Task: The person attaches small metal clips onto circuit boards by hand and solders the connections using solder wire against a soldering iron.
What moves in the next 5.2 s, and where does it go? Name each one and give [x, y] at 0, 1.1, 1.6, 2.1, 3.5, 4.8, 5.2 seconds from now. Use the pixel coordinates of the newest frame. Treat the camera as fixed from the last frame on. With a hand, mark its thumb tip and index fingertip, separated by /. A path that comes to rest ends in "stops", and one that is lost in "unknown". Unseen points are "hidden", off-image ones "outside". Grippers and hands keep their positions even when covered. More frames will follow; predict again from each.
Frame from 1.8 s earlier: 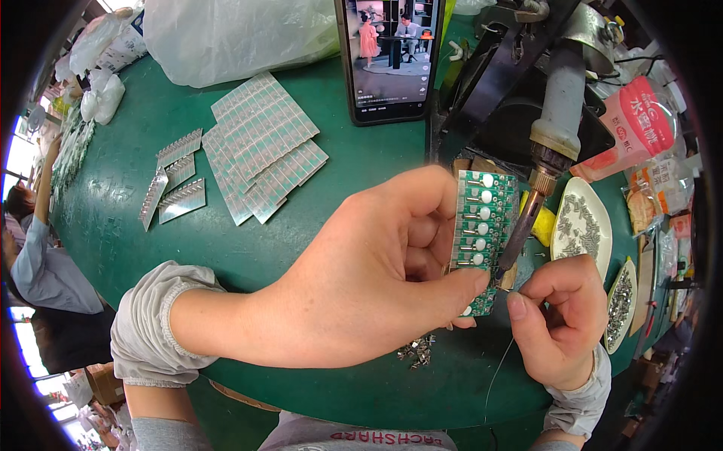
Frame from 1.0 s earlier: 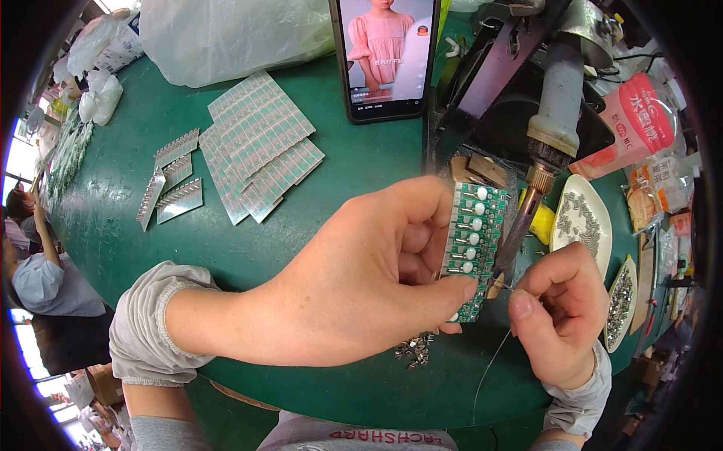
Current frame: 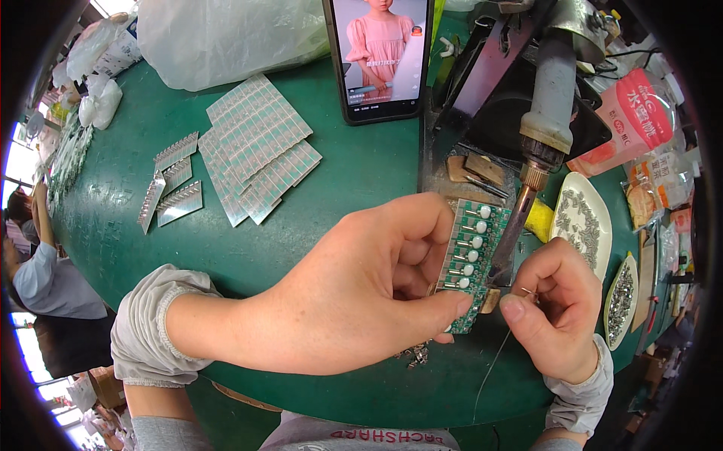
green circuit board strip: [471, 259] [444, 242] [452, 266] [436, 279] [439, 283] [449, 291] [449, 291]
thin solder wire: [500, 348] [456, 371] [466, 344] [468, 362] [477, 346] [479, 356] [477, 356]
small wood and metal holder: [490, 301] [469, 272] [478, 283] [466, 292] [460, 307] [471, 301] [469, 304]
left hand: [458, 307]/[457, 257] [437, 258]/[432, 245] [443, 287]/[424, 283] [432, 289]/[432, 280] [433, 299]/[440, 284] [443, 313]/[447, 268] [443, 309]/[447, 264]
right hand: [506, 298]/[526, 290] [462, 347]/[461, 337] [483, 310]/[488, 295] [472, 319]/[467, 307] [474, 306]/[483, 293] [469, 311]/[482, 285] [469, 313]/[481, 287]

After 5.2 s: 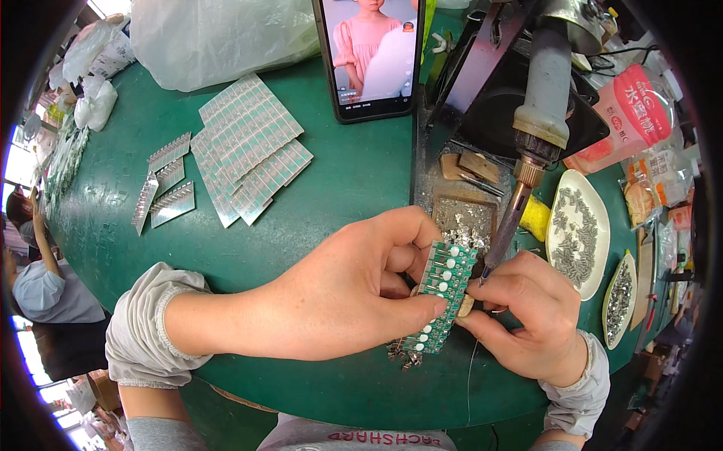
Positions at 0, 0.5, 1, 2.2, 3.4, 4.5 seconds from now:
green circuit board strip: [443, 292] [446, 281] [457, 260] [460, 269] [441, 251] [431, 250]
thin solder wire: [472, 359] [470, 347] [500, 356] [495, 352] hidden [460, 375]
small wood and metal holder: [464, 306] [469, 295] [487, 276] [489, 285] [470, 264] [458, 259]
left hand: [437, 311]/[442, 264] [440, 303]/[441, 255] [443, 282]/[442, 226] [448, 295]/[448, 239] [434, 271]/[432, 228] [427, 263]/[423, 233]
right hand: [465, 314]/[476, 288] [471, 312]/[482, 275] [495, 294]/[510, 286] [499, 294]/[520, 288] [426, 366]/[453, 348] [456, 343]/[456, 333]

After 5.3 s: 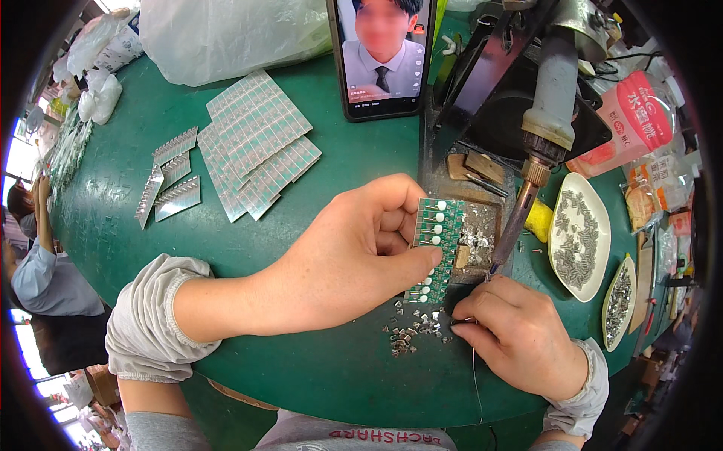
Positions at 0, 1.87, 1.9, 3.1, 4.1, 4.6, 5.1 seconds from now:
green circuit board strip: [435, 246] [431, 297] [431, 293] [431, 283] [433, 294] stops
thin solder wire: [474, 369] [484, 388] [486, 383] [492, 344] [481, 370] [480, 373] [481, 346]
small wood and metal holder: [461, 257] [460, 298] [467, 293] [464, 283] [458, 296] [459, 300] [467, 302]
left hand: [433, 259]/[429, 230] [443, 275]/[431, 278] [442, 271]/[430, 274] [438, 268]/[426, 264] [443, 282]/[433, 278] [441, 292]/[438, 283] [445, 293]/[436, 283]
right hand: [466, 335]/[466, 316] [480, 323]/[478, 310] [482, 321]/[482, 306] [502, 298]/[508, 295] [466, 315]/[475, 297] [466, 318]/[474, 303] [489, 303]/[496, 289]

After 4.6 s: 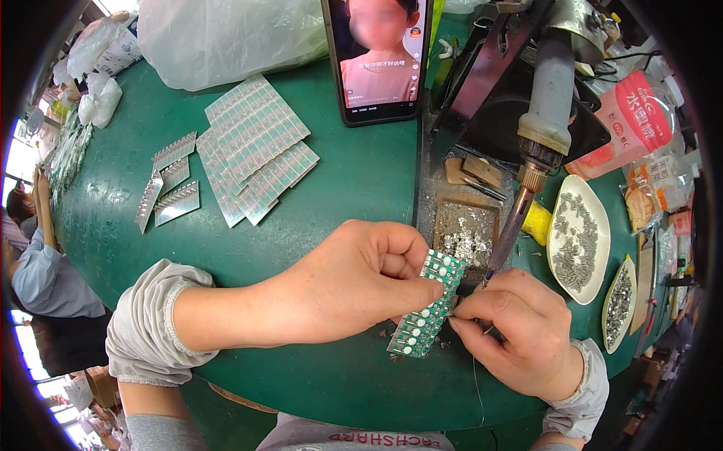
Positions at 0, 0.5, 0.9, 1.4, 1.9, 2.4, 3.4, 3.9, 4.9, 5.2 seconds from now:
green circuit board strip: [428, 306] [428, 303] [432, 307] [434, 300] [438, 314] [443, 294] [457, 292] [452, 303] [449, 301] [446, 313]
thin solder wire: [476, 375] [476, 349] [482, 361] [487, 360] [485, 364] [476, 358] [496, 358] [495, 356] [497, 360] [476, 395]
small wood and metal holder: [454, 303] [461, 305] [461, 306] [470, 299] [469, 302] [475, 280] [497, 277] [490, 288] [488, 287] [483, 300]
left hand: [436, 295]/[433, 287] [439, 296]/[431, 287] [442, 296]/[437, 289] [442, 292]/[436, 279] [442, 310]/[440, 268] [444, 293]/[437, 249] [451, 288]/[442, 229] [453, 304]/[438, 242] [445, 302]/[433, 244] [448, 312]/[437, 260]
right hand: [461, 321]/[469, 306] [485, 306]/[491, 292] [465, 316]/[478, 300] [474, 314]/[481, 284] [469, 313]/[480, 287] [492, 307]/[497, 277] [494, 296]/[523, 291] [500, 296]/[524, 294] [491, 313]/[508, 301] [456, 353]/[462, 337]

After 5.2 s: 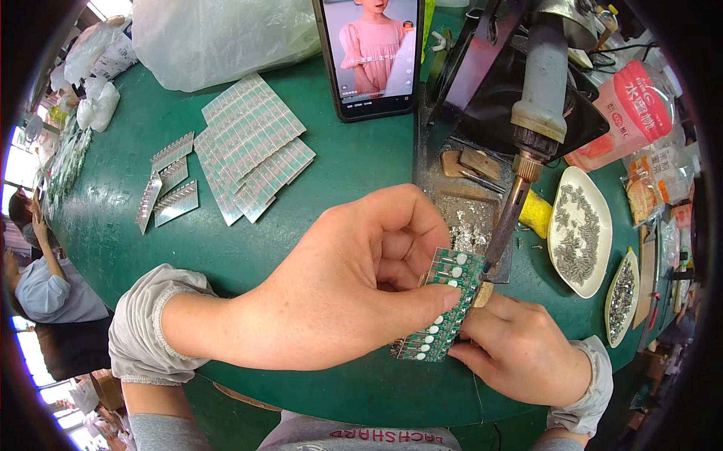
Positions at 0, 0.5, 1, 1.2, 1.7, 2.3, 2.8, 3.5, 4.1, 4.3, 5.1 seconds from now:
green circuit board strip: [445, 308] [437, 286] [431, 320] [432, 323] [429, 322] [428, 319] [428, 319] [424, 303] [425, 324] [425, 324] [433, 323]
thin solder wire: [478, 390] [466, 376] [468, 355] [466, 354] [478, 370] [454, 356] [475, 365] [473, 392] [484, 367] [486, 368] [490, 361]
small wood and metal holder: [482, 294] [471, 271] [464, 311] [470, 308] [466, 298] [470, 296] [464, 298] [462, 282] [460, 307] [464, 307] [470, 302]
left hand: [448, 307]/[435, 254] [438, 275]/[429, 244] [439, 300]/[440, 287] [439, 305]/[438, 292] [442, 296]/[435, 283] [440, 290]/[432, 280] [439, 288]/[433, 278] [433, 269]/[425, 263] [432, 300]/[426, 289] [434, 300]/[428, 288] [434, 312]/[433, 273]
right hand: [457, 348]/[463, 332] [464, 344]/[467, 335] [472, 323]/[477, 311] [475, 318]/[482, 306] [472, 314]/[477, 303] [476, 320]/[472, 308] [473, 320]/[475, 304] [453, 350]/[455, 331] [475, 315]/[479, 298] [476, 322]/[483, 299] [472, 315]/[483, 292]

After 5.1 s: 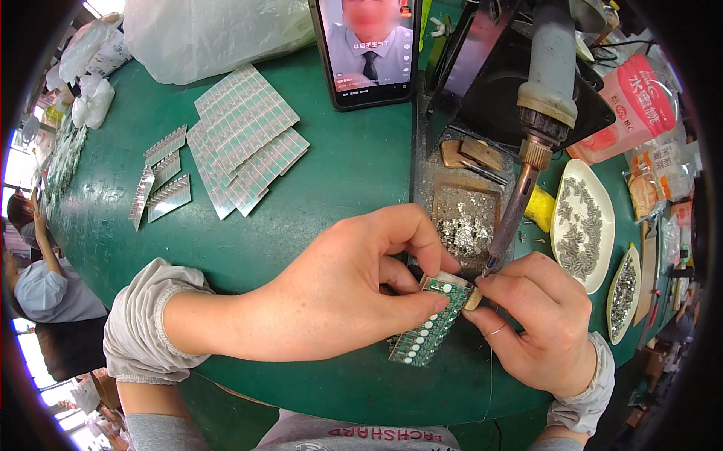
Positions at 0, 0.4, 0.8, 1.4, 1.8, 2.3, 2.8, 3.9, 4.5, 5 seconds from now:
green circuit board strip: [433, 320] [425, 326] [438, 304] [451, 306] [452, 305] [446, 319] [445, 312] hidden [423, 415] [423, 415]
thin solder wire: [491, 361] [486, 358] [485, 362] [497, 357] [492, 351] [496, 354] [493, 351] [515, 380] [550, 360] [525, 365]
small wood and metal holder: [472, 299] [468, 299] [480, 272] [500, 264] [500, 264] [496, 278] [499, 268] [462, 342] [457, 341] hidden
left hand: [434, 309]/[433, 268] [437, 305]/[445, 240] [446, 286]/[448, 226] [453, 284]/[450, 211] [451, 279]/[450, 207] [452, 295]/[453, 230] [453, 292]/[450, 224] [421, 397]/[435, 391] [383, 392]/[409, 381] [430, 355]/[440, 345]
right hand: [473, 312]/[485, 288] [470, 312]/[480, 288] [500, 313]/[510, 289] [501, 290]/[528, 287] [495, 287]/[524, 282] [506, 288]/[527, 280] [496, 283]/[521, 273] [487, 352]/[493, 342] [546, 265]/[548, 253] [495, 302]/[502, 290]

